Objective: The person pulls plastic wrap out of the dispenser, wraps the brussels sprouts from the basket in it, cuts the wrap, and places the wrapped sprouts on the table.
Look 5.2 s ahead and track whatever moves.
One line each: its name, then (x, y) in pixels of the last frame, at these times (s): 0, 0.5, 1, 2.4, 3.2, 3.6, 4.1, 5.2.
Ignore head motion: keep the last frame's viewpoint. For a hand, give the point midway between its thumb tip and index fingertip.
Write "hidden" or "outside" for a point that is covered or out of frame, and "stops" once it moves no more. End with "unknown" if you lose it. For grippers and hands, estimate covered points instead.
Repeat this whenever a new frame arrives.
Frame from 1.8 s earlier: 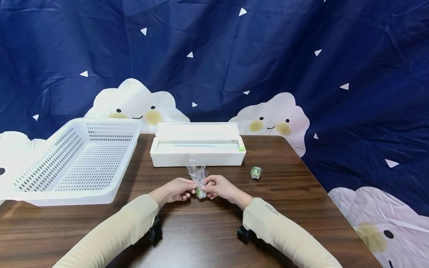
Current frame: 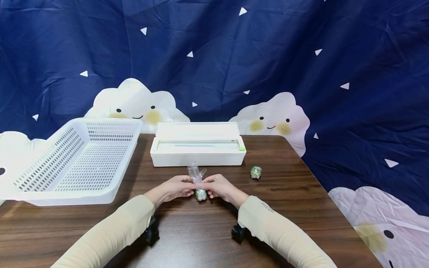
left hand: (202, 185) (202, 183) (201, 183) (199, 187) (206, 193) (203, 193) (203, 194) (204, 188)

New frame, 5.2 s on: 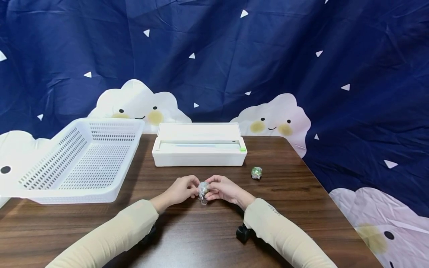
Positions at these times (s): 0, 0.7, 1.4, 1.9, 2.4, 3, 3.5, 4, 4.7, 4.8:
brussels sprout in plastic wrap: (203, 191) (203, 189) (202, 184) (203, 182) (202, 182) stops
left hand: (205, 188) (209, 189) (210, 188) (210, 189) (209, 182) (209, 181) (210, 183) (207, 176) stops

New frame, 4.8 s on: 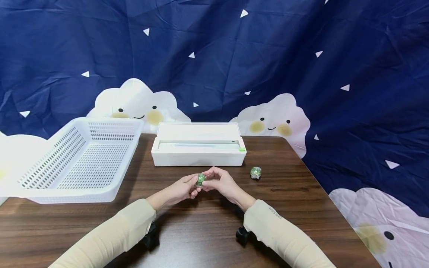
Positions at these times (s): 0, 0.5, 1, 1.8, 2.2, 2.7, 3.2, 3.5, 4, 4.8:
brussels sprout in plastic wrap: (200, 179) (204, 178) (214, 174) (229, 171) (234, 170) (238, 171) (241, 173) stops
left hand: (207, 177) (205, 173) (203, 171) (194, 166) (191, 164) (184, 159) stops
right hand: (208, 180) (211, 177) (221, 172) (234, 170) (240, 170) (243, 171) (247, 172) stops

